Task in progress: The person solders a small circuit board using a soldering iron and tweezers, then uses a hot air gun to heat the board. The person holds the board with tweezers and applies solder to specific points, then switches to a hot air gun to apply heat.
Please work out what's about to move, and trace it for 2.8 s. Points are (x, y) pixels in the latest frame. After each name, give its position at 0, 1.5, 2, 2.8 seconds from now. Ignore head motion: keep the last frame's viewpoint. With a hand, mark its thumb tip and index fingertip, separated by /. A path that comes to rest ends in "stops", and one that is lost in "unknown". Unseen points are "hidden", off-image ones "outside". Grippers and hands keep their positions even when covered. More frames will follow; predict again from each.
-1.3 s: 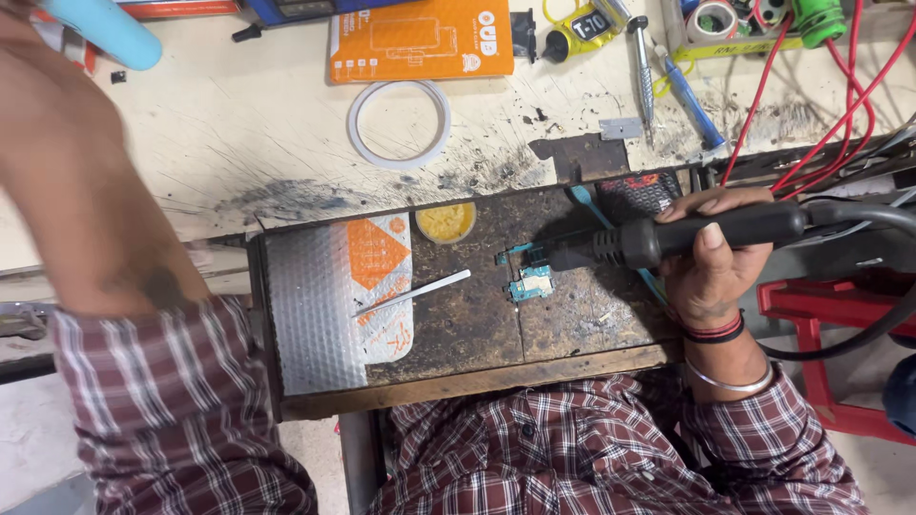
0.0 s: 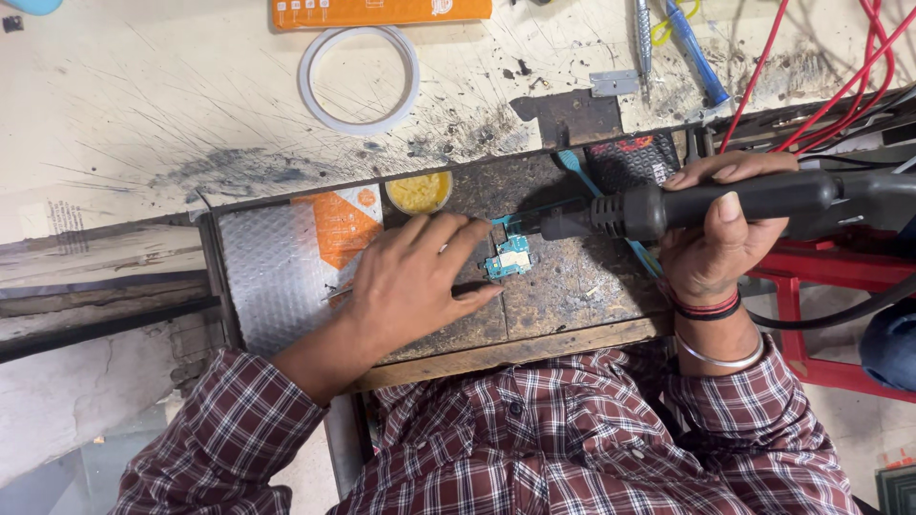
left hand: (497, 293)/(478, 226) (481, 253)/(504, 190) (477, 254)/(492, 193) (478, 298)/(489, 188)

